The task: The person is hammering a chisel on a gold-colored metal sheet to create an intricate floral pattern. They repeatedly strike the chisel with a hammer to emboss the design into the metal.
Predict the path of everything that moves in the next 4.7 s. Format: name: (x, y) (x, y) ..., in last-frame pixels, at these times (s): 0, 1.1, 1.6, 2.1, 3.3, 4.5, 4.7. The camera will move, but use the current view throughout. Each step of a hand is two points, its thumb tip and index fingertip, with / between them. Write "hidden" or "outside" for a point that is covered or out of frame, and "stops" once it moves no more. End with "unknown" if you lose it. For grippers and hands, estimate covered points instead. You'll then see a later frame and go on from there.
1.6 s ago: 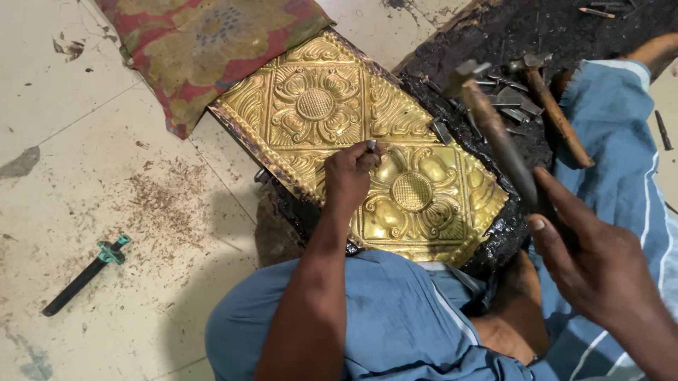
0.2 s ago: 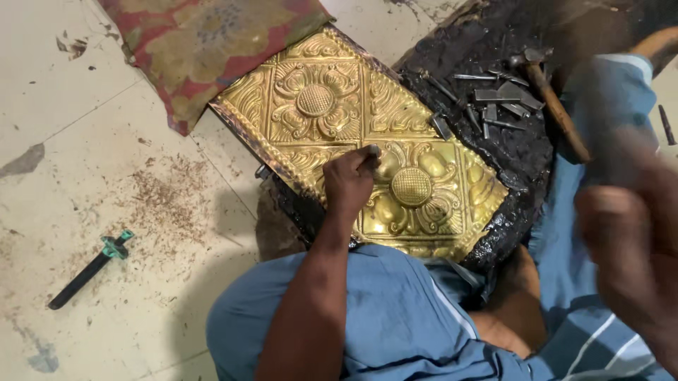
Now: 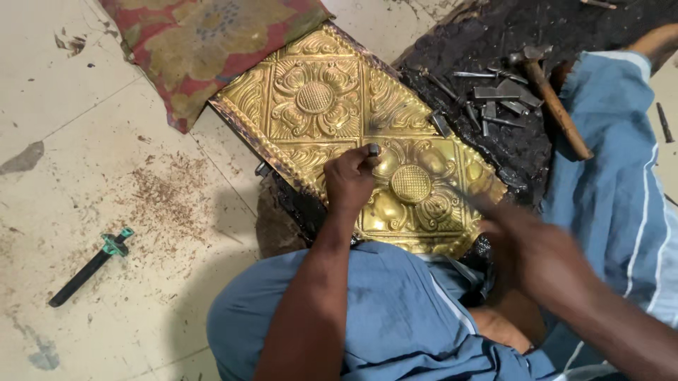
hammer with dark-gripped wooden handle: (440, 175) (502, 171) (499, 147) (448, 182) (533, 129) (441, 172) (596, 179)
right hand: (486, 230)/(485, 196) (531, 257)/(535, 228) (538, 248)/(542, 207) (481, 234)/(485, 202) (553, 233)/(546, 211) (482, 231)/(487, 195) (520, 246)/(527, 214)

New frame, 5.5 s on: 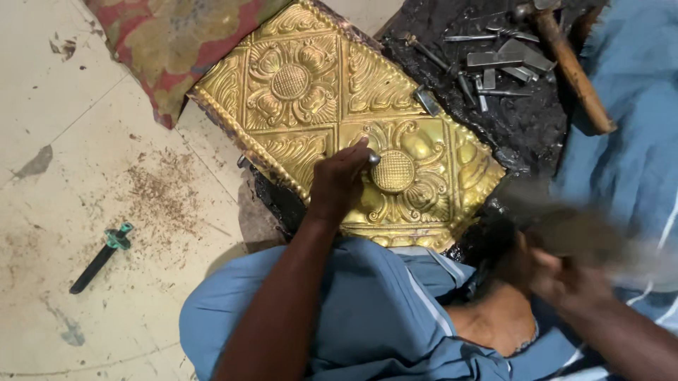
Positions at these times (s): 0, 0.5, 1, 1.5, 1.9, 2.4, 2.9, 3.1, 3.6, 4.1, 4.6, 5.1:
hammer with dark-gripped wooden handle: (572, 241) (467, 171) (453, 186) (553, 184) (548, 158) (471, 158) (452, 152) (452, 142) (403, 165) (412, 156) (527, 135) (475, 130)
small steel chisel: (372, 160) (378, 166) (385, 168) (285, 117) (306, 129) (339, 130) (350, 127) (348, 131) (355, 136) (366, 144) (350, 135) (354, 133)
left hand: (362, 165)/(372, 155) (372, 161)/(374, 158) (371, 162)/(379, 157) (305, 123)/(305, 114) (323, 135)/(321, 126) (351, 136)/(350, 129) (357, 135)/(362, 129) (355, 138)/(362, 131) (358, 146)/(361, 134) (358, 147)/(363, 135) (354, 142)/(359, 132) (350, 145)/(362, 141)
right hand: (517, 240)/(531, 203) (507, 219)/(514, 189) (500, 227)/(506, 198) (520, 230)/(541, 201) (485, 188)/(489, 175) (483, 232)/(489, 199) (478, 230)/(488, 190) (486, 223)/(495, 179) (455, 231)/(461, 184) (469, 218)/(472, 179) (516, 249)/(537, 201) (490, 243)/(509, 190)

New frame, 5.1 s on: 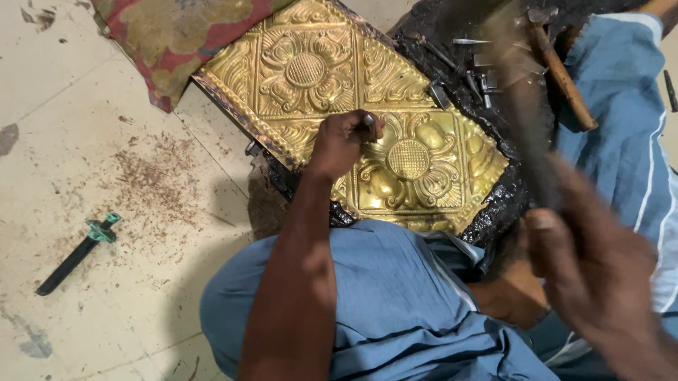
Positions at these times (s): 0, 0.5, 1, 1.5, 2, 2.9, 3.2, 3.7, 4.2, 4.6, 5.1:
hammer with dark-gripped wooden handle: (524, 111) (629, 124) (645, 208) (437, 163) (462, 146) (553, 145) (502, 148) (482, 143) (544, 131) (566, 147) (464, 172)
small steel chisel: (369, 124) (374, 130) (374, 131) (377, 131) (375, 134) (368, 124) (376, 130) (384, 134) (389, 138) (391, 142) (393, 144)
left hand: (363, 136)/(377, 132) (367, 136)/(377, 132) (361, 146)/(376, 130) (372, 134)/(380, 129) (371, 126)/(376, 131) (373, 131)/(378, 123) (377, 135)/(381, 133) (386, 131)/(385, 128) (381, 142)/(391, 128) (383, 145)/(393, 128) (391, 142)/(396, 125)
right hand: (541, 218)/(555, 168) (511, 229)/(522, 191) (535, 216)/(534, 199) (498, 213)/(508, 182) (503, 215)/(512, 182) (545, 217)/(558, 184) (528, 217)/(537, 176) (521, 204)/(527, 165) (523, 205)/(536, 170) (535, 204)/(546, 184) (511, 211)/(522, 176)

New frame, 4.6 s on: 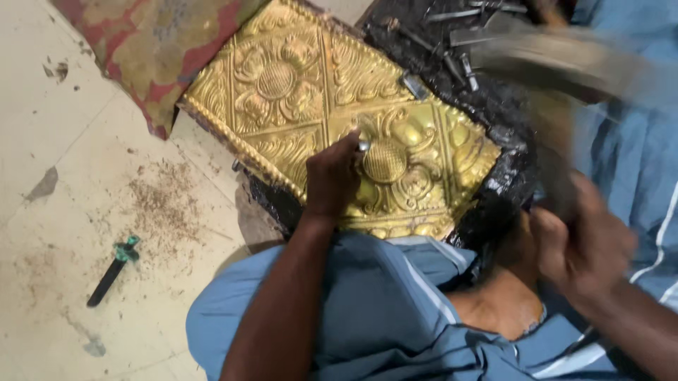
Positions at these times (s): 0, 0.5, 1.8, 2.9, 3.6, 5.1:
hammer with dark-gripped wooden handle: (553, 138) (437, 175) (500, 143) (478, 108) (418, 82) (502, 25)
small steel chisel: (361, 147) (362, 150) (346, 119) (339, 119) (350, 118) (344, 124)
left hand: (356, 151)/(360, 133) (361, 148)/(362, 130) (331, 128)/(337, 118) (345, 128)/(348, 115) (352, 130)/(355, 122) (349, 132)/(346, 119)
right hand: (521, 206)/(532, 183) (493, 214)/(500, 176) (510, 208)/(519, 175) (495, 200)/(515, 140) (483, 191)/(475, 123) (502, 172)/(525, 92)

